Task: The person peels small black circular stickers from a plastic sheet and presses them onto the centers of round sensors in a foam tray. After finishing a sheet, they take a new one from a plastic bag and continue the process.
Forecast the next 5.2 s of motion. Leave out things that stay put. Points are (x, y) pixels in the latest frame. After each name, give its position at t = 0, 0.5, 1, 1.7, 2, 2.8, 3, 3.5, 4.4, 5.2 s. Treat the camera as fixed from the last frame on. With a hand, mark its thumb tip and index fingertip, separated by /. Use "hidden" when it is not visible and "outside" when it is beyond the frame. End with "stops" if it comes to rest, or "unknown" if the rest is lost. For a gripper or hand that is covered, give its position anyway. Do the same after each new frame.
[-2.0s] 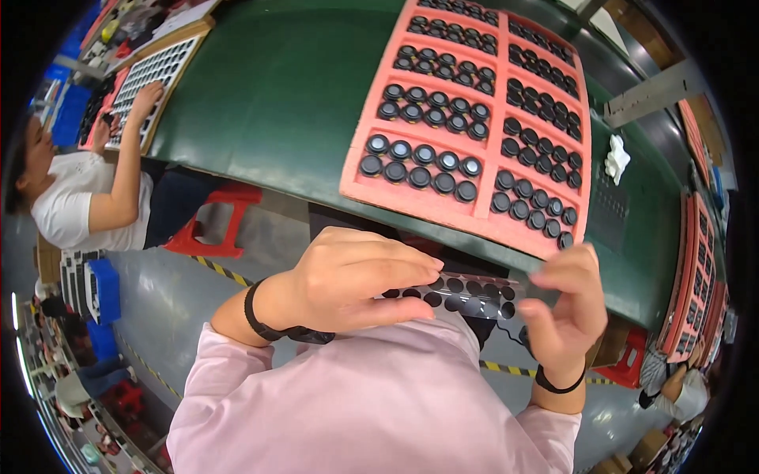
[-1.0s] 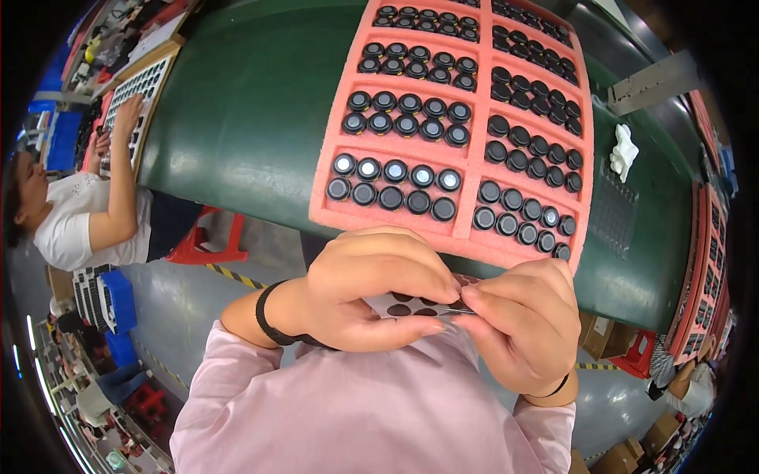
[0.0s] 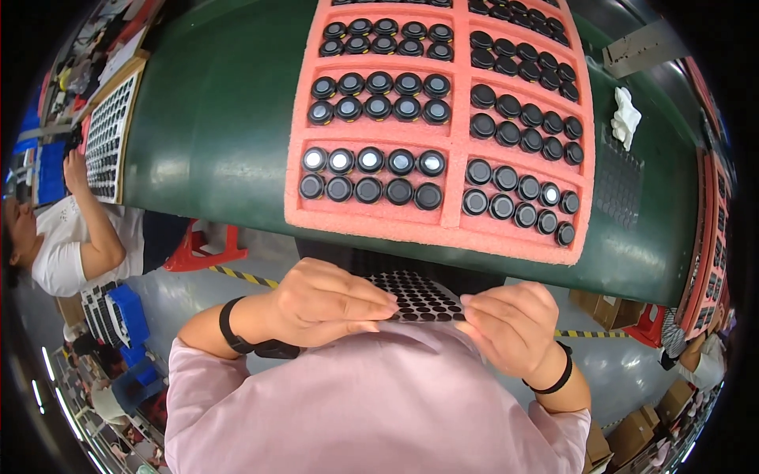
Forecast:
clear plastic sheet of black stickers: (417, 297) (459, 294) (494, 303) (494, 308) (495, 310) (498, 302) (502, 295) (519, 288) (550, 285) (545, 278)
small black round sticker: hidden hidden hidden hidden hidden hidden hidden (528, 278) (570, 235) (548, 196)
left hand: (376, 330)/(391, 314) (429, 294)/(444, 275) (454, 286)/(483, 283) (473, 306)/(491, 296) (480, 304)/(492, 296) (491, 290)/(495, 286) (490, 285)/(497, 282) (510, 277)/(516, 274) (524, 276)/(529, 267) (519, 267)/(510, 257)
right hand: (460, 326)/(473, 315) (497, 314)/(519, 308) (524, 297)/(540, 287) (486, 310)/(504, 301) (490, 305)/(507, 299) (493, 292)/(513, 287) (502, 287)/(517, 288) (513, 284)/(534, 279) (570, 238)/(578, 234) (558, 201)/(564, 199)

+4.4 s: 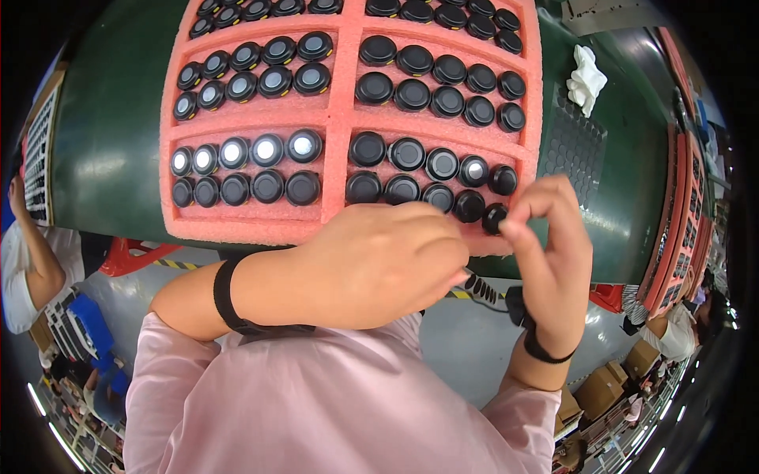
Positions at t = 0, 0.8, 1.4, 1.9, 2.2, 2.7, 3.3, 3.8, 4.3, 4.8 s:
clear plastic sheet of black stickers: (474, 286) (469, 274) (470, 274) (472, 280) (433, 297) (258, 311) (201, 263) (202, 246) hidden hidden
small black round sticker: (500, 225) (474, 171) (474, 172) (472, 170) (472, 170) (472, 170) hidden hidden hidden hidden
small black round sticker: hidden hidden hidden hidden hidden hidden hidden (188, 269) (202, 157) (203, 157)
left hand: (439, 274)/(445, 263) (436, 259)/(422, 250) (436, 260)/(423, 249) (438, 266)/(428, 254) (387, 304)/(386, 284) (256, 330)/(243, 303) (191, 260)/(186, 261) (202, 239)/(194, 239) (236, 251)/(210, 237) (237, 248)/(211, 241)
right hand: (503, 225)/(513, 221) (489, 175)/(498, 173) (488, 174)/(498, 172) (501, 200)/(514, 192) (421, 311)/(436, 292) (266, 314)/(263, 311) (214, 265)/(198, 256) (220, 251)/(196, 240) (221, 147)/(223, 143) (222, 148)/(224, 141)

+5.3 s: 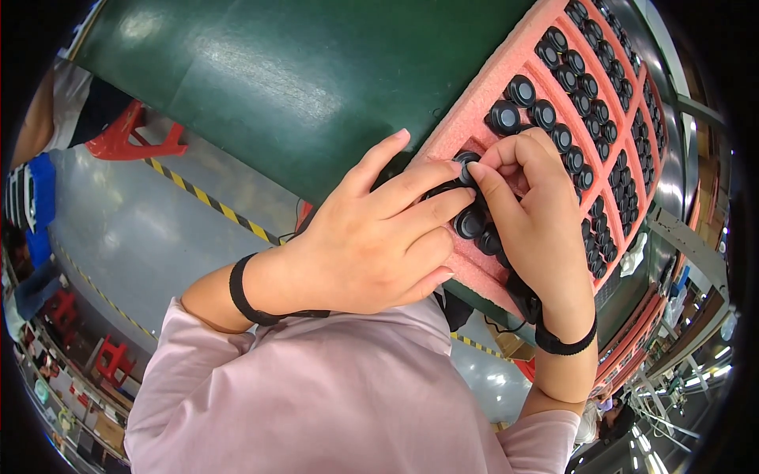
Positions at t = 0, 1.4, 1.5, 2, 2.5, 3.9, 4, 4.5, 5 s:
clear plastic sheet of black stickers: hidden (461, 288) (461, 292) hidden hidden hidden hidden (467, 300) (461, 306)
small black round sticker: hidden hidden (467, 297) (512, 230) (495, 192) stops
left hand: (426, 271)/(410, 249) (451, 292)/(441, 282) (451, 281)/(440, 272) (450, 282)/(449, 268) (449, 270)/(444, 257) (443, 265)/(441, 258) (442, 267)/(443, 259) (443, 296)/(442, 280) (449, 313)/(451, 302)
right hand: (484, 167)/(491, 169) (456, 299)/(476, 295) (454, 299)/(477, 298) (505, 233)/(521, 226) (503, 192)/(508, 194) (501, 192)/(510, 193) (506, 192)/(517, 195) (456, 315)/(475, 295) (462, 315)/(495, 309)

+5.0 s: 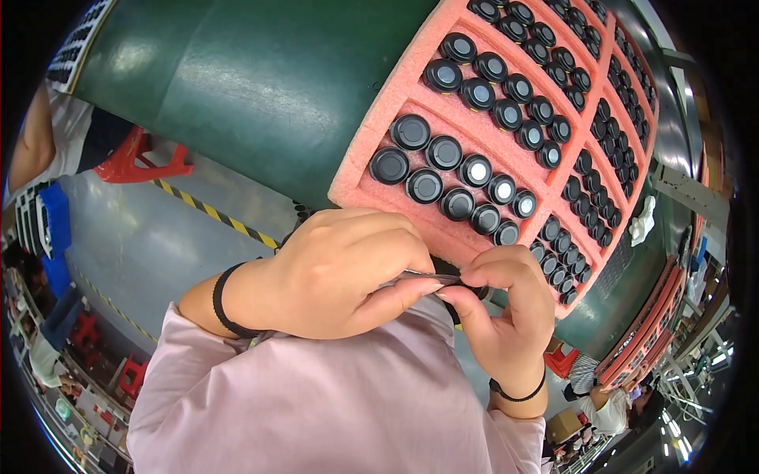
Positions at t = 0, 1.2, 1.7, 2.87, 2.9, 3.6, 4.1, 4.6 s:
clear plastic sheet of black stickers: (433, 278) (462, 285) hidden (465, 284) (468, 282) stops
small black round sticker: hidden (503, 225) (480, 171) stops
left hand: (420, 286)/(416, 272) (429, 279)/(426, 261) (437, 253)/(422, 249) (430, 275)/(427, 257) (427, 279)/(426, 260) (440, 303)/(455, 269) (439, 294)/(449, 268) (445, 283)/(453, 254)
right hand: (440, 291)/(472, 280) (496, 235)/(509, 223) (494, 182)/(501, 179) (493, 241)/(507, 231) (485, 263)/(500, 252) (467, 300)/(491, 288) (476, 291)/(495, 285) (484, 293)/(498, 288)

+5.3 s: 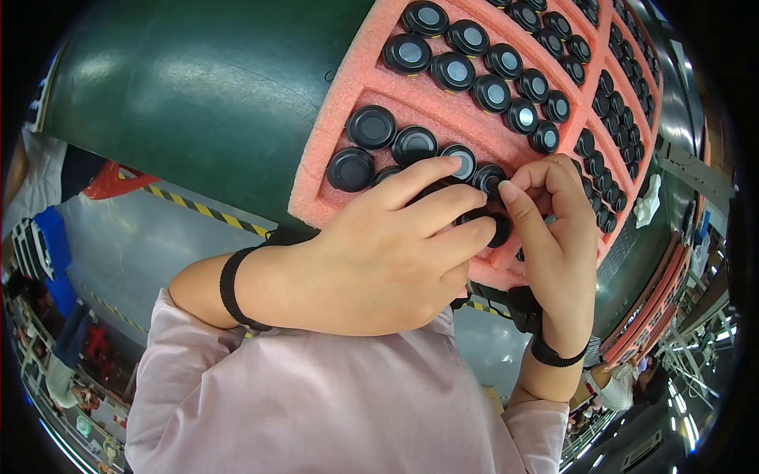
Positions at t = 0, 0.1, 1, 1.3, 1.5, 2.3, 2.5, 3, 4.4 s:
clear plastic sheet of black stickers: hidden hidden hidden (460, 300) (463, 303) (483, 299) (483, 299) (481, 299) hidden
small black round sticker: hidden hidden hidden hidden hidden hidden hidden (488, 295) (519, 194)
left hand: (439, 300)/(440, 266) (439, 297)/(437, 264) (437, 295)/(433, 265) (419, 311)/(427, 283) (423, 310)/(436, 286) (431, 306)/(439, 287) (434, 306)/(439, 289) (435, 300)/(439, 286) (471, 278)/(463, 264)
right hand: (505, 193)/(515, 191) (503, 193)/(512, 190) (514, 189)/(521, 187) (482, 299)/(498, 286) (468, 314)/(486, 303) (485, 296)/(493, 292) (482, 294)/(496, 290) (479, 294)/(492, 290) (522, 201)/(532, 204)

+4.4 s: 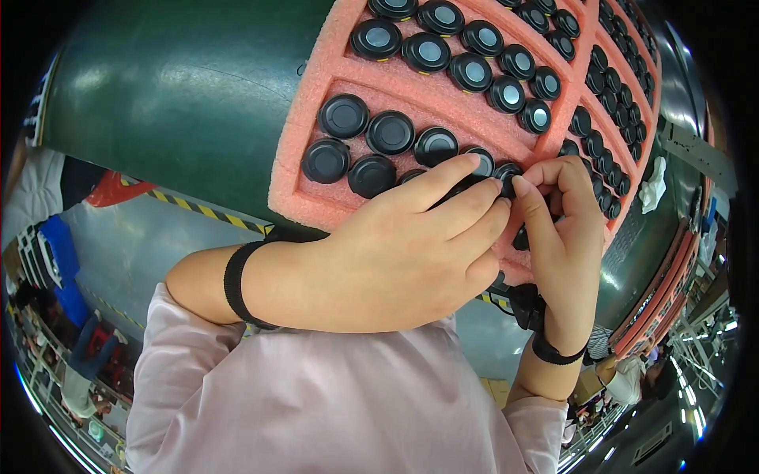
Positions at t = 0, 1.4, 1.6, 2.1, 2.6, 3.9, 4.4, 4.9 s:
clear plastic sheet of black stickers: hidden (472, 321) (469, 321) (462, 314) (509, 267) (523, 241) (524, 241) (325, 212)
small black round sticker: hidden hidden hidden (493, 330) (585, 181) (537, 118) stops
left hand: (464, 269)/(454, 255) (419, 317)/(418, 314) (430, 314)/(436, 305) (428, 296)/(439, 293) (474, 252)/(486, 234) (494, 229)/(485, 208) (495, 230)/(488, 211) (285, 182)/(277, 174)
right hand: (517, 187)/(527, 189) (494, 314)/(506, 315) (492, 314)/(504, 313) (492, 318)/(501, 321) (572, 190)/(587, 184) (544, 137)/(551, 135) (550, 129)/(563, 125) (561, 303)/(570, 290)

